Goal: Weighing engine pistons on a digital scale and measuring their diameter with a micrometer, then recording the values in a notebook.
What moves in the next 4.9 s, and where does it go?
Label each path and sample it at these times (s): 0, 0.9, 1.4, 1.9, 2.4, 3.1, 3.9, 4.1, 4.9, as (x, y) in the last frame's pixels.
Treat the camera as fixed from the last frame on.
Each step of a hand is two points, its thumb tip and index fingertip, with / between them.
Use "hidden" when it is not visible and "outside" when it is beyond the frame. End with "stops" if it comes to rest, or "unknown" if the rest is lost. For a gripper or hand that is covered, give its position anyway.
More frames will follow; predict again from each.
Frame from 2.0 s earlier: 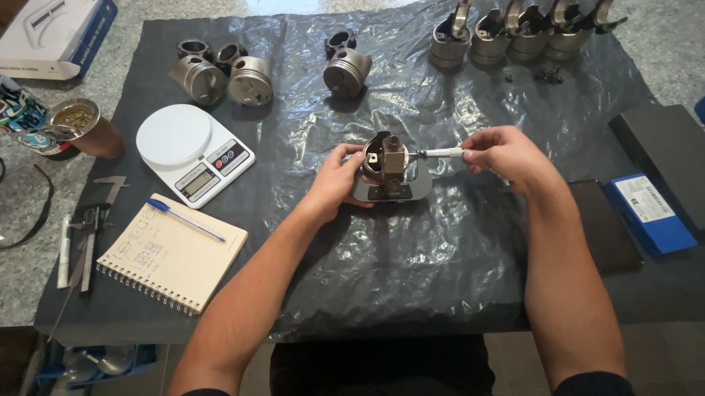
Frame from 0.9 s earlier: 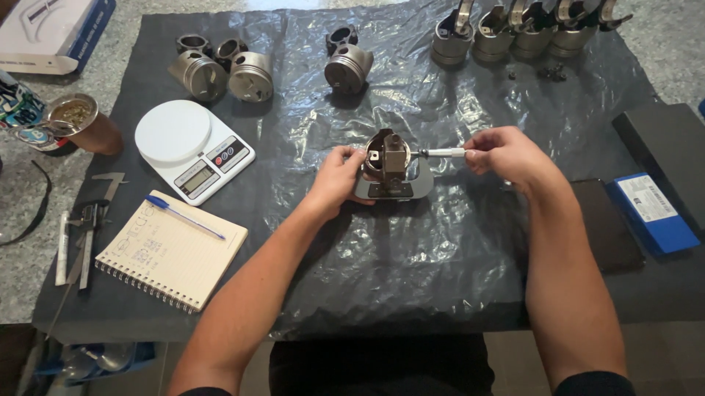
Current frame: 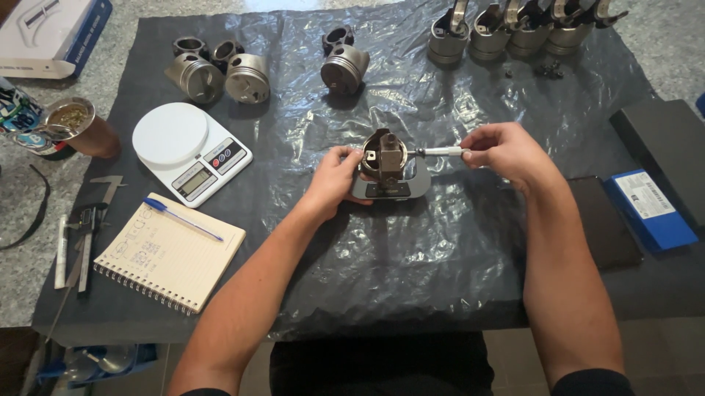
right hand: (464, 160)/(464, 145) (453, 156)/(452, 144) (463, 157)/(458, 142) (465, 147)/(458, 140) (464, 151)/(458, 141) (461, 139)/(461, 152) (461, 140)/(461, 158) (461, 135)/(462, 160) (460, 144)/(459, 150)

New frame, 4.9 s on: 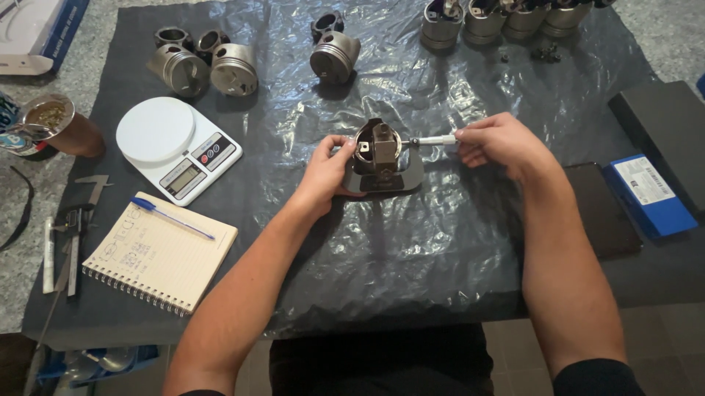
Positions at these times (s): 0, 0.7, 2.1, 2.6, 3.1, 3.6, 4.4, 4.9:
right hand: (455, 134)/(454, 139) (459, 145)/(460, 137) (462, 128)/(459, 131) (461, 144)/(458, 136) (460, 142)/(457, 125) (459, 129)/(458, 128) (461, 146)/(461, 139) (462, 151)/(459, 136)

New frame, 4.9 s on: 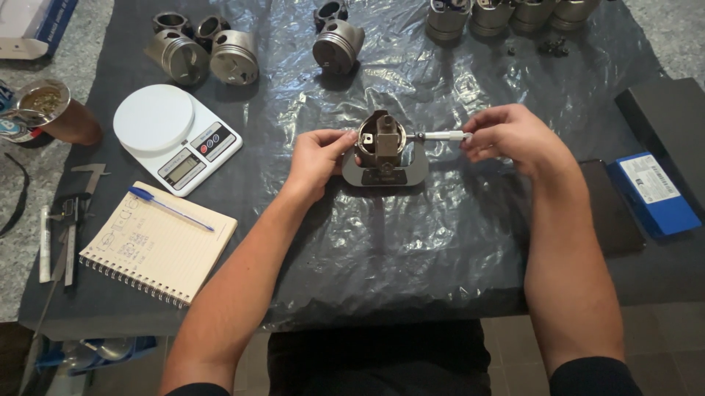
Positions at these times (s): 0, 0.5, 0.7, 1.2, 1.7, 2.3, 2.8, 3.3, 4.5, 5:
right hand: (467, 145)/(464, 130) (467, 137)/(467, 137) (466, 131)/(467, 141) (465, 129)/(465, 132) (467, 141)/(467, 136) (463, 125)/(463, 141) (466, 138)/(465, 132) (467, 138)/(465, 133) (467, 128)/(461, 117) (464, 123)/(460, 117)

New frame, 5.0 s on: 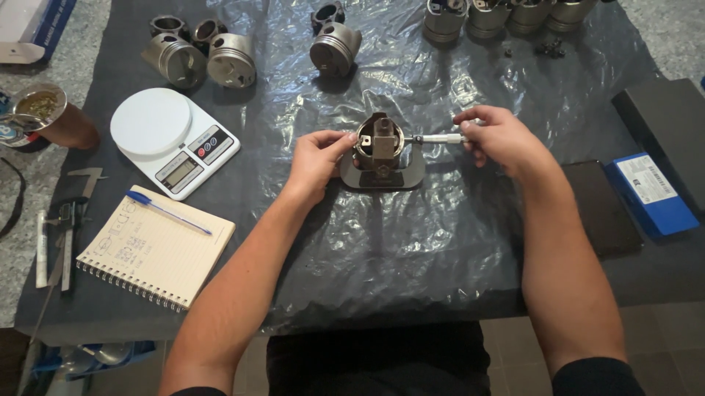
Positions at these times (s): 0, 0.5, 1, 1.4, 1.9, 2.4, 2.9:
right hand: (462, 125)/(458, 119) (466, 137)/(457, 122) (462, 132)/(454, 123) (468, 117)/(463, 115) (465, 118)/(461, 116) (454, 128)/(454, 121) (456, 123)/(453, 142)

